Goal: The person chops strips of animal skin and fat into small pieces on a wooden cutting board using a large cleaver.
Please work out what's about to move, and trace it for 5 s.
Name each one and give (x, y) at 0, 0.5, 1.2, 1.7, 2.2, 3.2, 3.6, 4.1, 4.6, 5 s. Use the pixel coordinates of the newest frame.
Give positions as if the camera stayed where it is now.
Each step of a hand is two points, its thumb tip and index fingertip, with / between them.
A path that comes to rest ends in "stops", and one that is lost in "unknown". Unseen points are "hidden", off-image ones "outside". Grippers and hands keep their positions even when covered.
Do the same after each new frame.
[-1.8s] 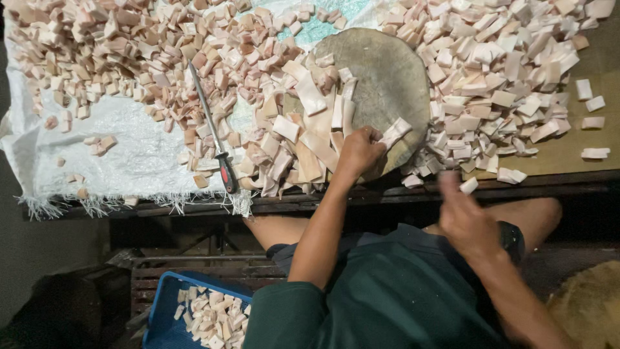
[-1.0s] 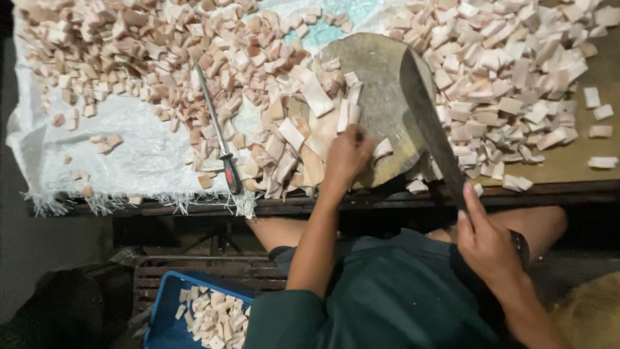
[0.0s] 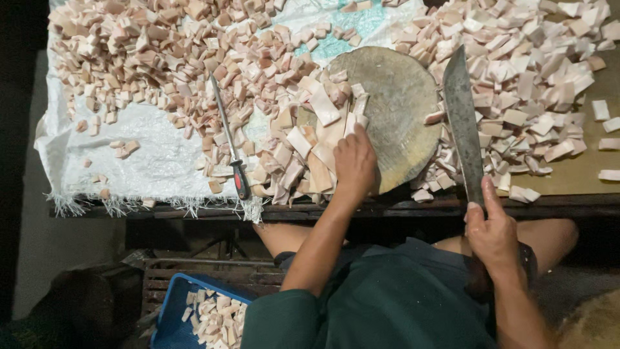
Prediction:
large cleaver: (463, 121) (467, 123) (429, 128) (434, 123) (427, 129) (450, 131) (423, 139) (407, 144) (399, 143) (395, 166)
narrow white skin strip: (350, 125) (414, 147) (403, 151) (401, 152) (388, 156) hidden hidden hidden hidden hidden
narrow pink skin strip: (361, 122) (361, 122) (361, 122) (361, 122) (361, 122) (412, 148) (400, 149) (401, 147) (395, 150) hidden
left hand: (363, 147)/(356, 128) (401, 165)/(406, 150) (381, 167)/(385, 161) (384, 165)/(385, 163) (365, 154)/(362, 136) (395, 157)/(392, 148) (373, 150)/(375, 139) (380, 158)/(384, 153) (379, 155)/(381, 150) (327, 129)/(322, 114)
right hand: (473, 206)/(489, 179) (469, 214)/(485, 184) (466, 218)/(468, 187) (469, 218)/(473, 184) (455, 220)/(461, 186) (469, 208)/(481, 178) (460, 214)/(465, 188) (449, 209)/(452, 180) (449, 224)/(445, 195) (445, 240)/(447, 204)

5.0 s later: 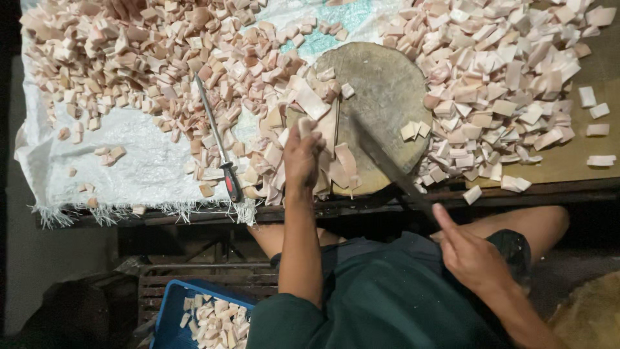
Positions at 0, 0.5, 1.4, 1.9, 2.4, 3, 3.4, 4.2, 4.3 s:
large cleaver: (387, 165) (443, 109) (447, 102) (419, 126) (424, 124) (433, 125) (498, 100) (390, 144) (396, 141)
small white skin piece: (306, 128) (404, 145) (407, 136) hidden hidden hidden hidden hidden hidden
broad pale skin strip: (310, 100) (310, 100) (310, 100) (299, 92) (301, 79) (399, 146) (395, 143) (387, 171) (380, 167)
left hand: (317, 131)/(311, 116) (394, 162)/(391, 131) (357, 144)/(348, 126) (327, 105)/(302, 88) (311, 86)/(307, 83) (366, 169)/(375, 156) (369, 172)/(372, 146) (385, 166)/(370, 161) (375, 162)/(363, 159)
right hand: (442, 236)/(442, 200) (472, 190)/(479, 160) (474, 221)/(492, 195) (448, 200)/(453, 170) (450, 194)/(457, 164) (464, 204)/(472, 176) (496, 213)/(513, 192) (436, 224)/(431, 194) (440, 220)/(440, 190)

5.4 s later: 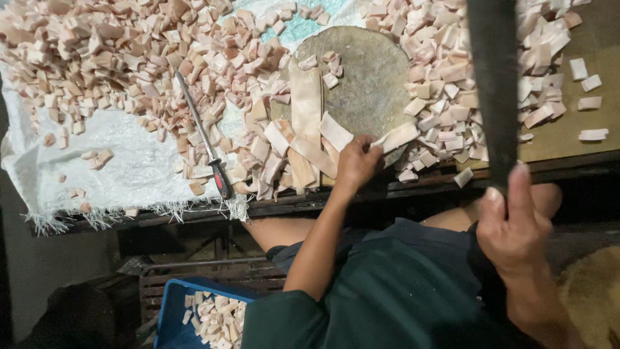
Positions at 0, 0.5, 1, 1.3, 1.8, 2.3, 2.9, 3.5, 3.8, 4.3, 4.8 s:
large cleaver: (496, 78) (454, 80) (409, 113) (405, 131) (399, 139) (416, 112) (453, 81) (402, 121) (413, 103) (400, 120) (427, 85)
rectangular white skin piece: (336, 131) (336, 131) (336, 131) (336, 131) (349, 138) (363, 141) (382, 144) (383, 144) (380, 146) (372, 148) hidden
left hand: (380, 148)/(377, 142) (379, 145)/(374, 142) (378, 140)/(373, 138) (369, 144)/(361, 132) (332, 130)/(337, 120) (397, 147)/(386, 134) (362, 154)/(361, 152) (360, 153)/(364, 150) (362, 153)/(365, 150) (348, 142)/(348, 138) (313, 125)/(282, 108)
right hand: (494, 196)/(520, 174) (475, 190)/(486, 163) (454, 200)/(455, 170) (460, 207)/(449, 184) (454, 220)/(452, 184) (450, 185)/(454, 156) (467, 191)/(465, 191) (447, 197)/(459, 188) (454, 205)/(457, 177) (443, 205)/(447, 180) (478, 163)/(474, 136)

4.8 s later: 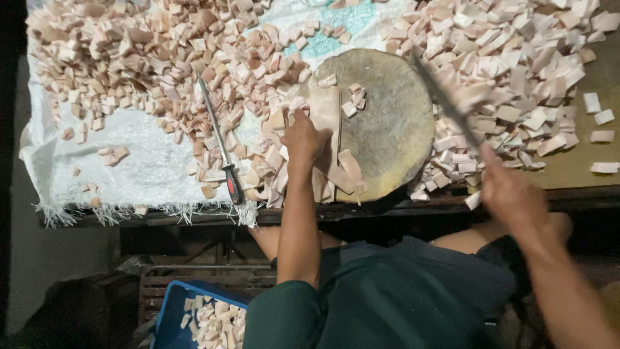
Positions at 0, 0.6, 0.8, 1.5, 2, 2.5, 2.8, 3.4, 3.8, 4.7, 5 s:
large cleaver: (446, 102) (496, 85) (466, 105) (457, 122) (490, 107) (482, 122) (444, 131) (440, 124) (454, 116) (399, 154) (447, 123)
long wide skin strip: (326, 114) (330, 114) (333, 114) (344, 102) (258, 72) (407, 139) (396, 142) (387, 144) (341, 116) (303, 115) (303, 115)
left hand: (330, 131)/(301, 112) (334, 126)/(315, 113) (329, 127)/(320, 119) (346, 116)/(323, 103) (270, 80)/(270, 71) (376, 148)/(363, 124) (373, 158)/(363, 132) (373, 172)/(357, 135) (329, 125)/(324, 119) (313, 158)/(308, 149) (369, 148)/(360, 135)
right hand: (492, 181)/(488, 155) (494, 176)/(515, 144) (472, 187)/(488, 158) (463, 198)/(478, 168) (483, 195)/(505, 163) (479, 209)/(498, 177) (459, 214)/(470, 184) (453, 204)/(464, 173) (463, 206)/(477, 175) (434, 226)/(436, 195) (459, 214)/(471, 180)

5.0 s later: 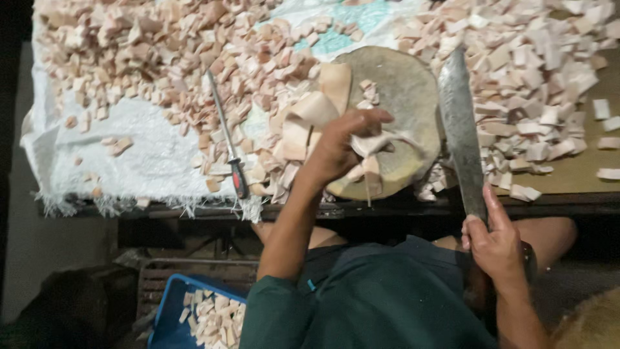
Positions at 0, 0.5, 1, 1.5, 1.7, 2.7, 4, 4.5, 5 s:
large cleaver: (460, 126) (449, 137) (586, 103) (476, 101) (499, 102) (484, 99) (408, 146) (412, 167) (486, 100)
ragged white skin strip: (386, 142) (410, 147) (414, 145) (424, 144) (416, 149) (417, 149) (411, 151) (420, 145) hidden
pink skin strip with thin tail: (372, 174) hidden hidden hidden hidden hidden hidden (373, 164) (431, 144)
left hand: (383, 148)/(375, 134) (403, 176)/(389, 142) (396, 168)/(402, 146) (409, 159)/(413, 138) (396, 160)/(390, 147) (397, 155)/(392, 152) (397, 153)/(389, 153) (382, 181)/(368, 161) (419, 163)/(418, 150)
right hand: (469, 218)/(482, 185) (467, 213)/(479, 184) (532, 225)/(564, 212) (492, 209)/(503, 175) (498, 212)/(500, 210) (499, 210)/(511, 177) (467, 221)/(459, 207) (466, 242)/(466, 208) (504, 182)/(515, 152)

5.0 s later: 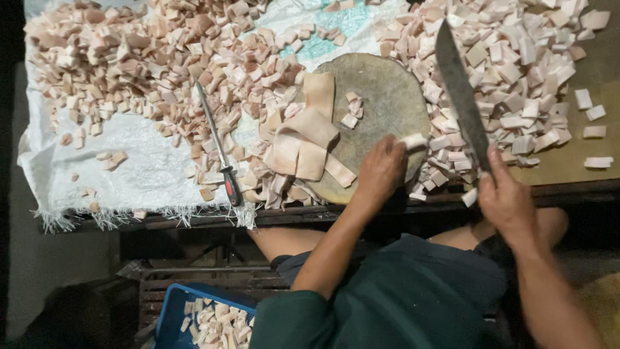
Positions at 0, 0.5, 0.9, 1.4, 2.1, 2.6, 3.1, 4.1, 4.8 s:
large cleaver: (461, 95) (489, 89) (443, 111) (430, 123) (409, 171) (466, 88) (444, 99) (418, 124) (444, 103)
pink skin strip with thin tail: (412, 142) (409, 146) (401, 151) (395, 157) (391, 173) hidden hidden hidden hidden
flat pink skin strip: (339, 171) (339, 171) (339, 171) (339, 171) (346, 173) (383, 125) (403, 144) (400, 141) (392, 146)
left hand: (402, 162)/(400, 149) (398, 161)/(396, 150) (394, 167)/(385, 158) (389, 169)/(382, 165) (336, 165)/(338, 161) (374, 143)/(375, 121) (384, 167)/(381, 151) (391, 158)/(387, 144) (391, 160)/(382, 147)
right hand: (486, 174)/(494, 144) (492, 202)/(493, 197) (473, 210)/(477, 179) (467, 218)/(469, 190) (473, 244)/(472, 215) (486, 170)/(494, 138) (469, 201)/(480, 170) (461, 212)/(460, 181) (469, 213)/(473, 205)

